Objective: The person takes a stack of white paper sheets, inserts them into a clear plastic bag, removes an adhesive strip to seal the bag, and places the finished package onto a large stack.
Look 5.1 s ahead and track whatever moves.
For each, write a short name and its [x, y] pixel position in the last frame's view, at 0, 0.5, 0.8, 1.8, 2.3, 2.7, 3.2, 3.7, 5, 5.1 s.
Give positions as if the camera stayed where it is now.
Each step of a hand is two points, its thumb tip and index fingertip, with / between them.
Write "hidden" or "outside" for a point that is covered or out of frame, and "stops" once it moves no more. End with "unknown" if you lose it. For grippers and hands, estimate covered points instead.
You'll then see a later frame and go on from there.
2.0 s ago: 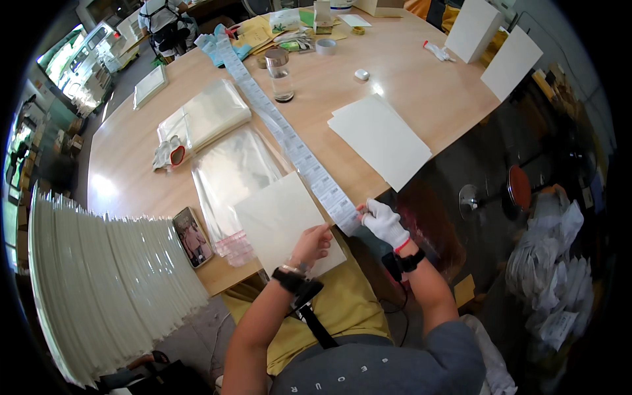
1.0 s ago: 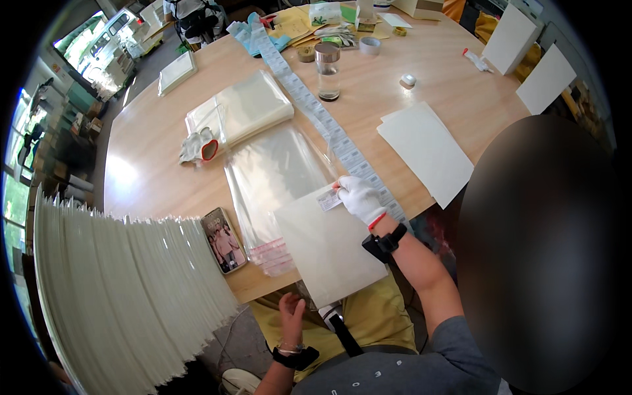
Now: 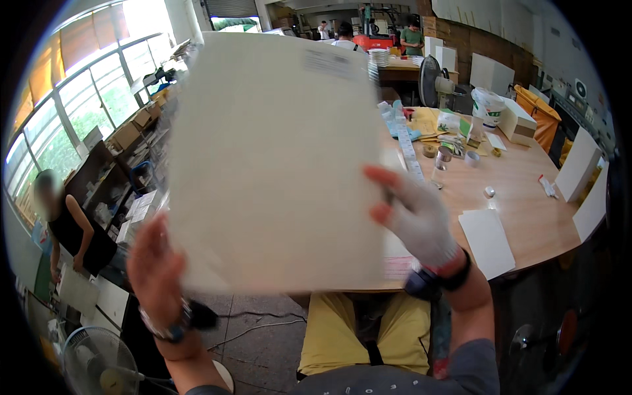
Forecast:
white paper sheets in clear bag: [276, 163] [210, 168] stops
white paper sheets: [488, 241] [488, 241] [488, 241] [482, 239] [490, 240] [427, 249] [391, 267] [431, 292] [401, 280] [399, 263]
clear plastic bag: hidden hidden [383, 236] [383, 236] [383, 236] [383, 236] [383, 236] [380, 233] [399, 264] [398, 260]
left hand: [173, 260]/[154, 209] [145, 223]/[134, 204] [275, 316]/[271, 300] [367, 294]/[370, 290] [370, 300]/[373, 295] [374, 254]/[363, 231] [359, 270]/[353, 253] [374, 253]/[375, 250] [389, 319]/[392, 313] [391, 317]/[394, 313]
right hand: [370, 212]/[359, 174] [314, 209]/[301, 199] [482, 271]/[481, 266] [501, 272]/[497, 271] [502, 257]/[504, 258] [467, 267]/[467, 259] [436, 277]/[434, 269] [471, 306]/[466, 296] [412, 313]/[409, 313] [411, 303]/[408, 303]

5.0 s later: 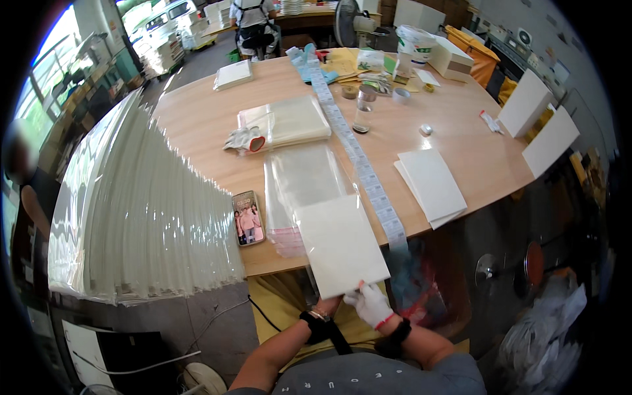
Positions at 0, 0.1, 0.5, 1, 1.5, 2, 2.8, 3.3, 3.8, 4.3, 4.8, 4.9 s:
white paper sheets: [342, 245] [335, 226] [333, 224] [330, 226] [336, 223] [333, 230] [335, 230] [335, 230] [335, 230] [336, 240] [343, 237] [338, 237]
clear plastic bag: [336, 227] [334, 222] [333, 224] [330, 226] [337, 222] [334, 230] [335, 230] [335, 230] [335, 230] [336, 240] [343, 237] [338, 237]
long strip of printed labels: [355, 153] [355, 153] [355, 153] [355, 153] [355, 153] [355, 153] [360, 156] [358, 148] [354, 137] stops
small printed label: hidden hidden hidden hidden hidden hidden [393, 248] [399, 249] [373, 217] [340, 205] [345, 198] [343, 184]
thin adhesive backing strip: hidden hidden [329, 284] [454, 248] hidden hidden hidden hidden hidden hidden hidden hidden
left hand: [341, 286]/[343, 278] [342, 283]/[344, 278] [312, 284]/[320, 282] [305, 287]/[314, 291] [308, 286]/[312, 280] [299, 275]/[299, 280] [386, 240]/[379, 246] [391, 240]/[382, 247] [385, 250]/[382, 244] [311, 287]/[307, 282] [319, 273]/[314, 251] [309, 291]/[304, 262]
right hand: [363, 280]/[360, 280] [359, 269]/[356, 269] [338, 285]/[337, 285] [470, 241]/[468, 241] [381, 265]/[381, 262] [375, 257]/[377, 255] [406, 254]/[403, 244] [409, 248]/[409, 244] [387, 212]/[385, 209] [345, 198]/[347, 195] [376, 252]/[376, 242] [381, 250]/[377, 230]

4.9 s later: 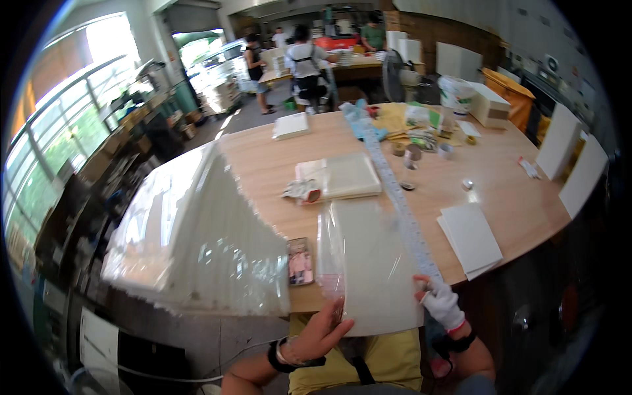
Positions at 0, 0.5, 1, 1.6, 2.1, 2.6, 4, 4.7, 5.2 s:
white paper sheets: [380, 281] [127, 214] [154, 206] stops
white paper sheets: [471, 237] [471, 237] [471, 237] [475, 233] [482, 234] [409, 282] [382, 273] [380, 275] [379, 278]
clear plastic bag: [380, 281] [127, 214] [154, 206] stops
clear plastic bag: hidden hidden [360, 246] [360, 246] [359, 246] [356, 238] [382, 273] [380, 275] [379, 278]
thin adhesive backing strip: hidden hidden hidden hidden hidden hidden [375, 326] [462, 339] hidden
left hand: [349, 324]/[349, 300] [82, 253]/[85, 232] [100, 315]/[92, 292] [301, 323]/[306, 315] [353, 267]/[353, 264] [346, 254]/[336, 250] [357, 326]/[364, 328] [343, 327]/[345, 324] [352, 328]/[352, 325]
right hand: [417, 296]/[416, 279] [171, 230]/[163, 213] [377, 276]/[374, 270] [476, 266]/[480, 266] [492, 262]/[490, 259] [440, 306]/[434, 302] [381, 327]/[381, 326] [465, 332]/[466, 330] [420, 312]/[421, 310]

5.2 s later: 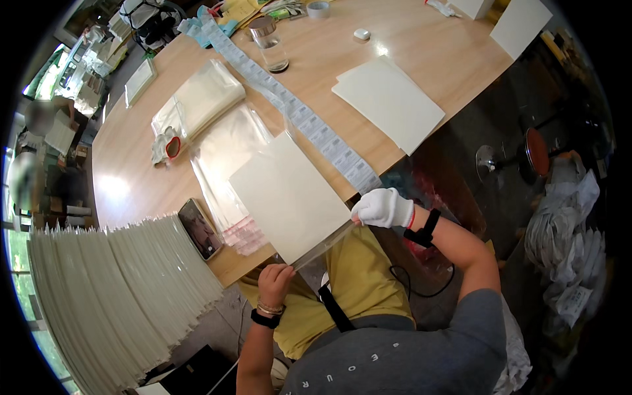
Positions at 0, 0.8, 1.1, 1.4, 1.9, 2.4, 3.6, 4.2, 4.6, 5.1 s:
white paper sheets: [290, 197] [294, 203] [294, 203] [294, 203] [302, 213] [299, 210] [65, 334] stops
white paper sheets: [391, 103] [391, 103] [391, 103] [391, 103] [391, 103] [391, 103] [391, 103] [392, 96] [362, 142] [318, 192]
clear plastic bag: [290, 197] [294, 203] [294, 203] [294, 203] [302, 213] [299, 210] [65, 334] stops
clear plastic bag: hidden hidden hidden hidden hidden hidden [224, 191] [224, 191] [243, 177] [236, 174]
long strip of printed labels: [296, 111] [288, 106] [280, 114] [273, 115] [264, 104] stops
small printed label: hidden hidden [369, 205] [376, 202] [287, 165] [282, 168] hidden hidden hidden hidden
left hand: [293, 270]/[291, 268] [293, 256]/[291, 251] [349, 195]/[347, 205] [358, 188]/[354, 199] [284, 271]/[275, 264] [294, 269]/[284, 252] unknown
right hand: [360, 220]/[359, 216] [375, 184]/[382, 184] [382, 199]/[374, 188] [380, 193]/[378, 185] [292, 155]/[292, 152] [342, 200]/[346, 188] [215, 286]/[200, 278] [434, 116]/[427, 119] [421, 164]/[412, 147] [372, 202]/[366, 199]

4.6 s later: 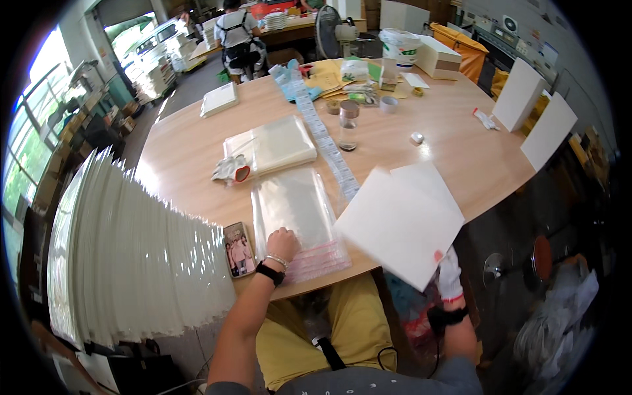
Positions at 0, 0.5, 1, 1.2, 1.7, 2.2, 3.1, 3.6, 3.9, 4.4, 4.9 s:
white paper sheets: [400, 225] [355, 252] [341, 278] [352, 280] [325, 244] [322, 247] [321, 256] [324, 263] [325, 261] [325, 261] [327, 268]
clear plastic bag: [296, 222] [293, 217] [298, 238] [331, 259] [323, 246] [322, 248] [322, 256] [324, 263] [325, 261] [325, 261] [327, 268]
long strip of printed labels: [324, 143] [324, 143] [324, 143] [324, 143] [324, 143] [324, 143] [324, 143] [347, 182] [345, 182] [341, 179] [334, 168]
small printed label: hidden hidden hidden hidden hidden hidden hidden hidden [385, 271] [396, 276] [329, 227]
left hand: [293, 240]/[290, 241] [294, 235]/[296, 240] [330, 270]/[336, 264] [340, 292]/[349, 286] [319, 302]/[323, 298] [304, 306]/[317, 307] [305, 308]/[301, 307] [293, 301]/[298, 306] [325, 292]/[321, 280] [381, 261]/[376, 270] [294, 310]/[291, 303]
right hand: [439, 251]/[435, 238] [393, 274]/[390, 270] [382, 312]/[379, 312] [370, 317]/[366, 314] [347, 297]/[345, 298] [373, 291]/[370, 287] [372, 283]/[374, 281] [387, 272]/[393, 268] [395, 264]/[397, 264] [408, 275]/[406, 268] [336, 219]/[336, 219]

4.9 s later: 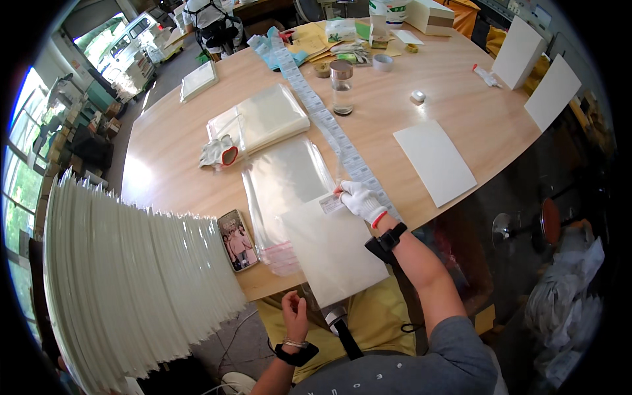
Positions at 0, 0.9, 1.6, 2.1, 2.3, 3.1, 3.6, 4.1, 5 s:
white paper sheets: [335, 248] [229, 254] [54, 290] [54, 290] [54, 290] [54, 290] [54, 290] [54, 290] hidden
white paper sheets: [436, 162] [436, 162] [436, 162] [428, 156] [439, 166] [352, 254] [354, 233] [353, 250] [328, 224]
clear plastic bag: [335, 248] [229, 254] [54, 290] [54, 290] [54, 290] [54, 290] [54, 290] [54, 290] hidden
clear plastic bag: hidden hidden [293, 212] [293, 212] [293, 212] [293, 194] [291, 199] [332, 236] [325, 228]
small printed label: [332, 203] [211, 96] hidden hidden hidden hidden hidden hidden hidden
left hand: [305, 298]/[300, 291] outside/[196, 382] unknown
right hand: [339, 193]/[339, 194] [363, 287]/[350, 242] [119, 272]/[111, 252] [454, 181]/[468, 190] [462, 192]/[465, 194] [409, 253]/[399, 240] [395, 263]/[395, 255] [375, 293]/[376, 283] [333, 293]/[335, 289]

